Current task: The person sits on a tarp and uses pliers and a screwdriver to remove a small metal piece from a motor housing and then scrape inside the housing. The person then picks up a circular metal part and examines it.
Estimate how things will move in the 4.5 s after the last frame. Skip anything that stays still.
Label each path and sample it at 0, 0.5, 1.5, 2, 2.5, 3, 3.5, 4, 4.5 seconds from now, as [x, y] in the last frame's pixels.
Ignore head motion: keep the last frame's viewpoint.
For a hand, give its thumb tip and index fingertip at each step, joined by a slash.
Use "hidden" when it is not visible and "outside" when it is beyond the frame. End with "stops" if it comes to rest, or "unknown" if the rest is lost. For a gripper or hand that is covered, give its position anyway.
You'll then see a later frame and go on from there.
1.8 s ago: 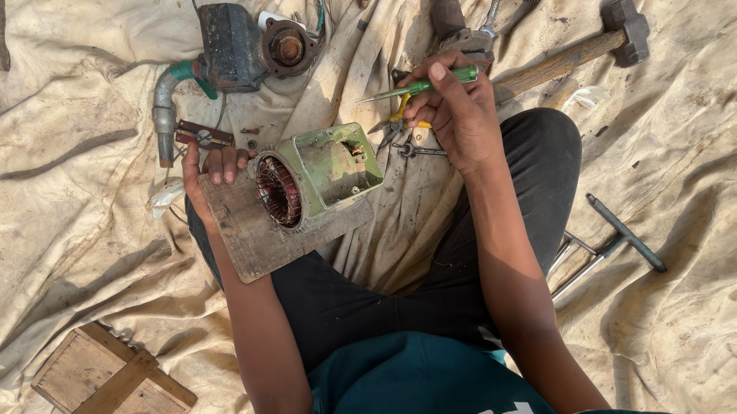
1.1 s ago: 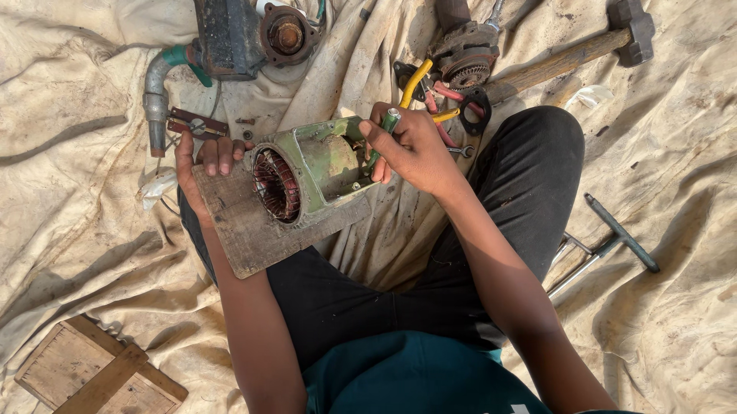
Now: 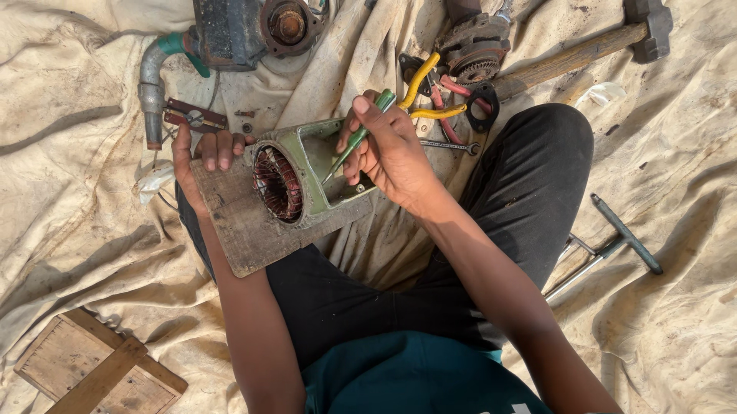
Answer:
green motor housing on wooden base: [311, 176] [313, 175] [295, 160] [302, 155] [297, 131] [288, 123] [290, 121] [295, 121] [298, 125]
green-handled screwdriver: [358, 137] [469, 53] [451, 79] [369, 124] [366, 128] [372, 112] [350, 117] [344, 117] [343, 124]
left hand: [179, 125]/[206, 167] [103, 149]/[151, 155] [267, 191]/[271, 225] [322, 180]/[286, 146] [299, 90]/[278, 103] [266, 51]/[248, 80] [265, 51]/[237, 83] [270, 50]/[245, 82] [271, 61]/[246, 94]
right hand: [356, 101]/[351, 126] [452, 42]/[452, 53] [451, 34]/[439, 61] [363, 130]/[366, 120] [358, 138]/[353, 127] [390, 104]/[372, 95] [354, 128]/[346, 104] [346, 127]/[332, 104] [346, 138]/[328, 111]

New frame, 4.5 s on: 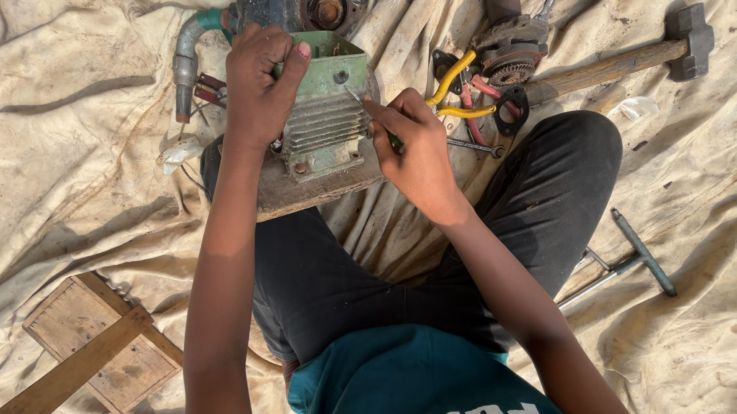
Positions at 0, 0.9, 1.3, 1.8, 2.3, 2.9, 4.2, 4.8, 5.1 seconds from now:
green motor housing on wooden base: [325, 113] [325, 117] [323, 116] [325, 111] [325, 110] [334, 125] [331, 151] stops
green-handled screwdriver: [373, 115] hidden hidden [412, 92] [374, 111] [379, 128] [418, 93] [414, 87] [413, 87]
left hand: [309, 45]/[280, 77] [315, 55]/[287, 85] [312, 53]/[287, 83] [308, 49]/[282, 79] [315, 47]/[285, 78] [334, 82]/[304, 108] [344, 93]/[340, 100] [337, 90]/[342, 97] [340, 89]/[333, 99]
right hand: [374, 129]/[360, 100] [366, 118]/[349, 72] [369, 101]/[355, 61] [416, 96]/[412, 75] [377, 122]/[364, 92] [384, 137]/[378, 116] [407, 99]/[401, 99] stops

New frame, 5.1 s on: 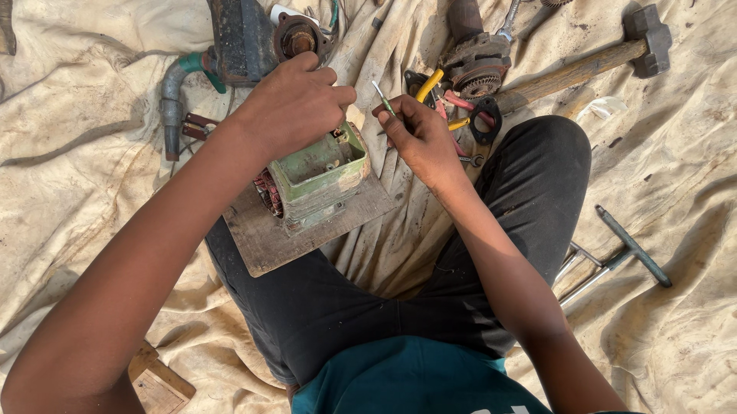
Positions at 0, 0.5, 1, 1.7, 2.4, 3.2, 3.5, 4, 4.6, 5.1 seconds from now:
green motor housing on wooden base: [316, 170] [315, 174] [330, 179] [318, 176] [318, 174] [320, 171] [320, 172] [320, 172] [306, 165] [320, 166]
green-handled screwdriver: [388, 107] [391, 108] [389, 114] [388, 133] [373, 160] [363, 136] [372, 151] [370, 147] [386, 129] [387, 138]
left hand: [318, 115]/[313, 126] [332, 128]/[335, 118] [352, 126]/[345, 121] [333, 134]/[332, 123] [331, 127]/[334, 125] [330, 123]/[332, 104] [325, 123]/[326, 125] [320, 118]/[327, 122] [206, 184]/[188, 177] [326, 152]/[314, 146]
right hand: [380, 114]/[377, 118] [378, 114]/[375, 116] [375, 129]/[374, 125] [396, 149]/[383, 123] [366, 165]/[357, 148] [364, 141]/[363, 126] [375, 162]/[367, 142] [370, 150]/[362, 130] [389, 146]/[388, 127] [382, 142]/[392, 134]

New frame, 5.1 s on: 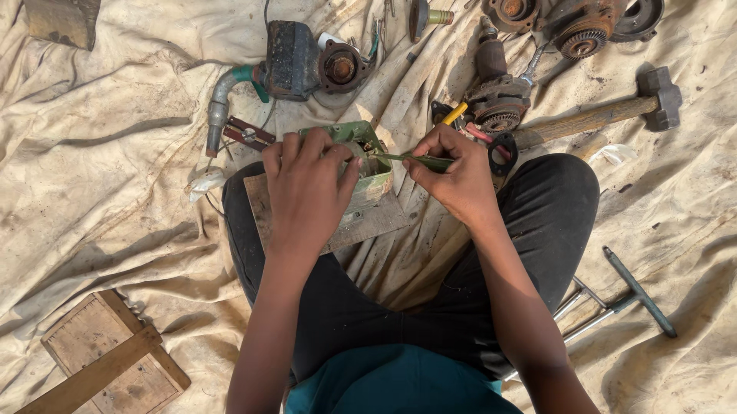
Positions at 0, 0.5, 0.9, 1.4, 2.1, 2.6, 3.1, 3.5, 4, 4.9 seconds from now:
green motor housing on wooden base: [348, 178] [347, 198] [344, 201] [349, 199] [353, 190] [353, 190] [343, 180] [346, 190] [346, 196] [351, 189]
green-handled screwdriver: [412, 160] [437, 138] [434, 139] [423, 143] [418, 159] [420, 163] [409, 123] [398, 158] stops
left hand: [355, 166]/[345, 159] [357, 162]/[354, 159] [355, 167]/[350, 161] [361, 165]/[355, 161] [383, 146]/[370, 142] [372, 150]/[367, 152] [329, 174]/[307, 145] [327, 193]/[315, 167] [333, 199]/[319, 173] [337, 195]/[322, 168]
right hand: [407, 163]/[417, 157] [431, 135]/[433, 129] [437, 131]/[437, 128] [430, 133]/[422, 133] [387, 170]/[400, 169] [390, 177]/[398, 172] [418, 109]/[411, 111] [411, 137]/[391, 163] [332, 165]/[348, 189] [419, 135]/[408, 162]

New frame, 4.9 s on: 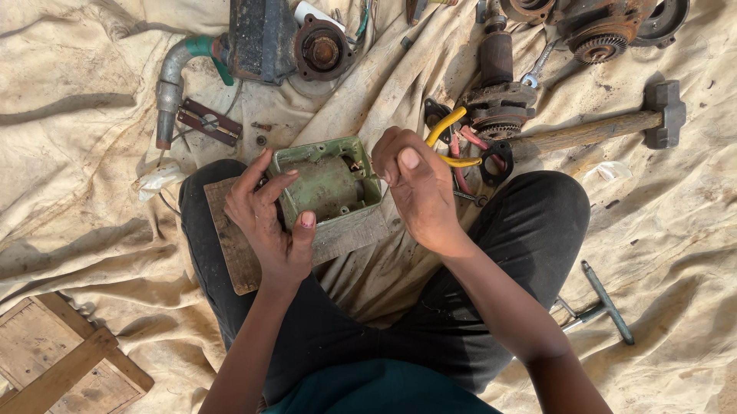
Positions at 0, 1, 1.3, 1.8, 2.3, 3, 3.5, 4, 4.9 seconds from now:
green-handled screwdriver: [381, 176] hidden hidden [401, 160] [402, 167] [381, 175] [370, 160] [376, 158] hidden
left hand: [311, 211]/[295, 173] [313, 213]/[303, 174] [315, 216]/[305, 175] [320, 212]/[287, 177] [314, 212]/[283, 178] stops
right hand: [409, 151]/[394, 177] [398, 184]/[397, 203] [325, 189]/[338, 203] [424, 101]/[422, 134] [441, 128]/[431, 162] [434, 162]/[432, 187] [405, 93]/[414, 125] [434, 111]/[427, 141] [415, 145]/[414, 174]

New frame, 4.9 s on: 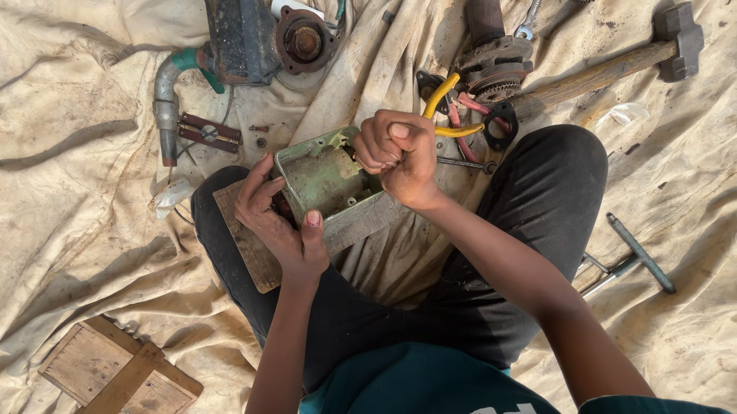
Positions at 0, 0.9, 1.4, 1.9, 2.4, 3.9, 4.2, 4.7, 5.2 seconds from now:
green motor housing on wooden base: [328, 189] [334, 188] [332, 184] [322, 179] [304, 178] [260, 109] [273, 100] [299, 96] [232, 117]
green-handled screwdriver: hidden [372, 161] [373, 147] [461, 100] hidden [420, 162] stops
sledgehammer with wooden handle: [620, 67] [620, 67] [620, 67] [620, 67] [620, 67] [618, 50] [640, 49] [462, 156] [547, 150]
left hand: [313, 209]/[283, 179] [329, 201]/[262, 195] [321, 203]/[259, 193] [305, 199]/[261, 179] [284, 200]/[244, 183] [136, 157]/[135, 147] [123, 155]/[176, 159] [196, 126]/[240, 145] [143, 115]/[199, 131]
right hand: [407, 120]/[412, 150] [383, 88]/[392, 119] [406, 64]/[407, 99] [486, 29]/[471, 73] [354, 170]/[345, 126] [578, 62]/[584, 68] [634, 31]/[620, 32] [463, 212]/[457, 191] [467, 264]/[459, 209]

